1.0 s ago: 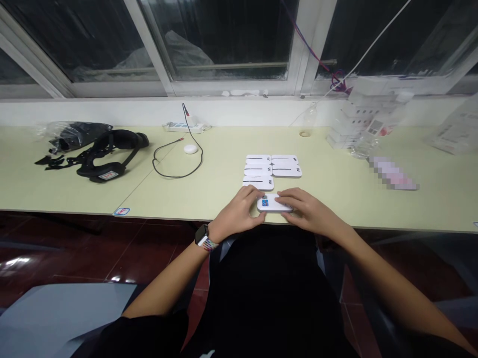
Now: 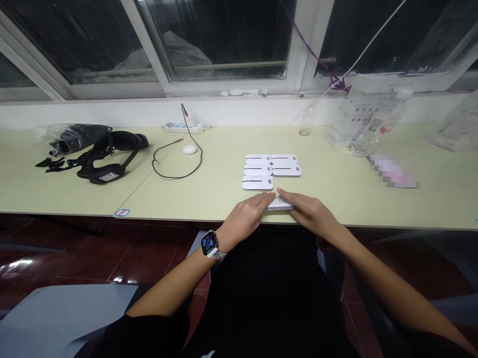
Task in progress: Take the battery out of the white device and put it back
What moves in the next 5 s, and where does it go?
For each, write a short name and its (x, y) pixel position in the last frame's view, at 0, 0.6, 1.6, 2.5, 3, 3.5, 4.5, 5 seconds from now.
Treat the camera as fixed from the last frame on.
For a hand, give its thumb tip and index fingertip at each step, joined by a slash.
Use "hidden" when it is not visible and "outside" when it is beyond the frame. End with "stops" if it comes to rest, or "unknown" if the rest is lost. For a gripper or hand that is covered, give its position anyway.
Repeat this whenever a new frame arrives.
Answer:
white pocket device: (277, 202) (279, 201) (282, 151) (283, 155) (282, 159) stops
white pocket device: (287, 170) (287, 170) (287, 170) (286, 175) (286, 184) (286, 184) (279, 209) (271, 203)
white pocket device: (284, 159) (284, 159) (284, 159) (283, 164) (283, 171) stops
left hand: (258, 208)/(278, 195) (264, 206)/(270, 199) (264, 204)/(269, 189) (264, 204)/(268, 188) (264, 204)/(268, 188) (264, 204)/(268, 189) (271, 214)/(279, 199) (265, 205)/(272, 194)
right hand: (293, 207)/(278, 190) (293, 208)/(284, 198) (281, 155)/(277, 149) (277, 158)/(273, 153) (277, 165)/(273, 160) (278, 165)/(273, 158) (283, 203)/(278, 205) (292, 211)/(278, 202)

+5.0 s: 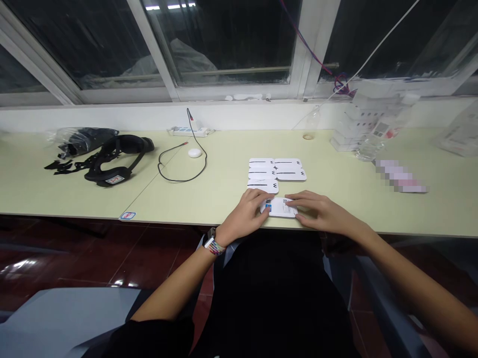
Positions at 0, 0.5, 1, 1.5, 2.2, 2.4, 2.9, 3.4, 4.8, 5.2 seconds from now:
white back cover with blue sticker: (279, 207) (279, 207) (278, 207) (278, 205) (286, 158) (277, 164) (264, 169) stops
left hand: (271, 209)/(278, 197) (272, 218)/(273, 178) (274, 218)/(281, 191) (272, 218)/(276, 190) (273, 218)/(271, 184) (274, 218)/(272, 182) (270, 218)/(270, 186) (267, 217)/(259, 175) (266, 216)/(262, 175) (265, 216)/(264, 177)
right hand: (298, 215)/(284, 206) (295, 212)/(286, 211) (295, 213)/(286, 214) (288, 216)/(280, 203) (299, 161)/(293, 164) (285, 166)/(277, 153) (270, 173)/(267, 169) (275, 207)/(272, 210) (271, 205)/(265, 203) (277, 208)/(275, 200)

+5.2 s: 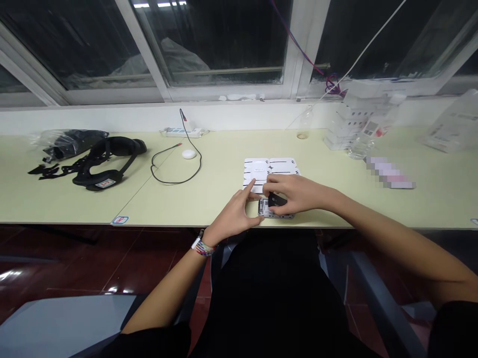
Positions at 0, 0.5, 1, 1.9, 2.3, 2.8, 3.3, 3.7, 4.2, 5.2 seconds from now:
black rectangular battery: (277, 201) (302, 205) stops
right hand: (272, 208)/(270, 200) (315, 210)/(317, 204) (316, 213)/(315, 201) stops

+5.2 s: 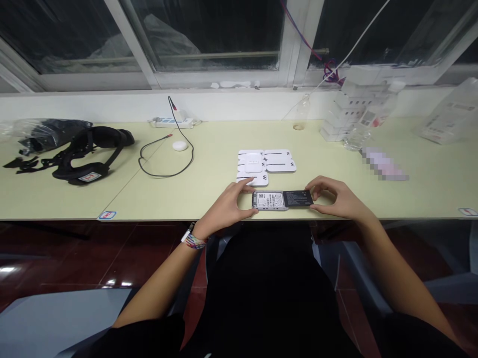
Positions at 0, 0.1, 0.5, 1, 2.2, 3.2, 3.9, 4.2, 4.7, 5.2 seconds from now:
white back cover with blue sticker: (254, 161) (254, 161) (254, 161) (254, 161) (254, 161) (253, 161) (267, 194) (268, 196) stops
black rectangular battery: (298, 198) (298, 198) (296, 194) (282, 193) (267, 199) (267, 202) (267, 202) (267, 202) hidden hidden
left hand: (256, 210)/(256, 178) (256, 210)/(256, 178) (256, 210)/(257, 178) (256, 211)/(256, 178) (256, 210)/(257, 180) (254, 210)/(256, 183) (256, 210)/(257, 178) (256, 210)/(259, 185) (256, 210)/(260, 192) (255, 210)/(258, 193)
right hand: (309, 204)/(307, 192) (309, 203)/(307, 191) (305, 198)/(305, 184) (283, 197)/(279, 179) (259, 207)/(255, 203) (246, 165)/(252, 145) (283, 194)/(271, 194) (282, 204)/(268, 198) (279, 208)/(267, 202) (277, 209)/(266, 201)

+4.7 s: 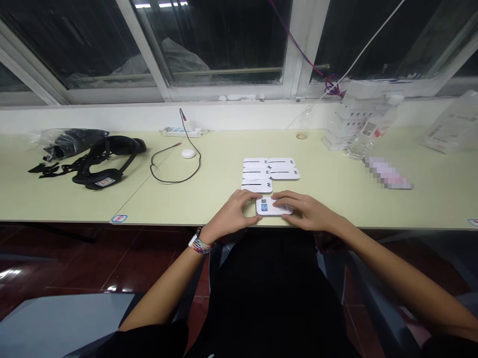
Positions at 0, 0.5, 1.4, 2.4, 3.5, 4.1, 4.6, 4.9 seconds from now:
white pocket device: (274, 206) (273, 207) (272, 207) (275, 207) (275, 207) (291, 197) (301, 197) (295, 192)
left hand: (261, 216)/(265, 199) (260, 217)/(264, 200) (261, 217)/(264, 201) (255, 210)/(268, 201) (262, 210)/(279, 198) (260, 204)/(267, 194) (260, 206)/(268, 196) (260, 206)/(268, 198)
right hand: (284, 215)/(272, 208) (282, 216)/(271, 207) (281, 217)/(270, 210) (289, 213)/(272, 197) (290, 211)/(273, 200) (298, 198)/(292, 192) (303, 198)/(298, 190) (292, 199)/(285, 182)

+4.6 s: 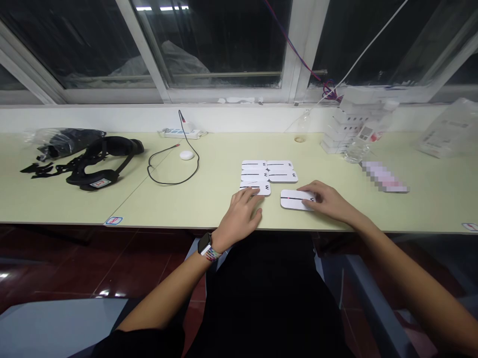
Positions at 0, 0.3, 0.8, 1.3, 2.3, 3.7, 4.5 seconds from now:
white pocket device: (279, 164) (279, 164) (279, 164) (279, 167) (280, 175) stops
white pocket device: (299, 200) (293, 195) (278, 157) (277, 158) (278, 165) stops
white pocket device: (282, 176) (282, 176) (282, 176) (281, 177) hidden (284, 186) (284, 186)
white pocket device: (255, 188) (255, 188) (255, 188) (255, 188) (255, 190) (253, 208) (253, 207)
left hand: (258, 209)/(266, 198) (258, 209)/(266, 201) (259, 210)/(265, 204) (259, 210)/(265, 204) (254, 206)/(256, 190) (246, 219)/(255, 197) (247, 218)/(253, 197)
right hand: (301, 201)/(296, 193) (290, 202)/(284, 185) (276, 160)/(272, 156) (272, 165)/(269, 160) (265, 191)/(260, 186) (264, 213)/(262, 215) (262, 209)/(261, 216)

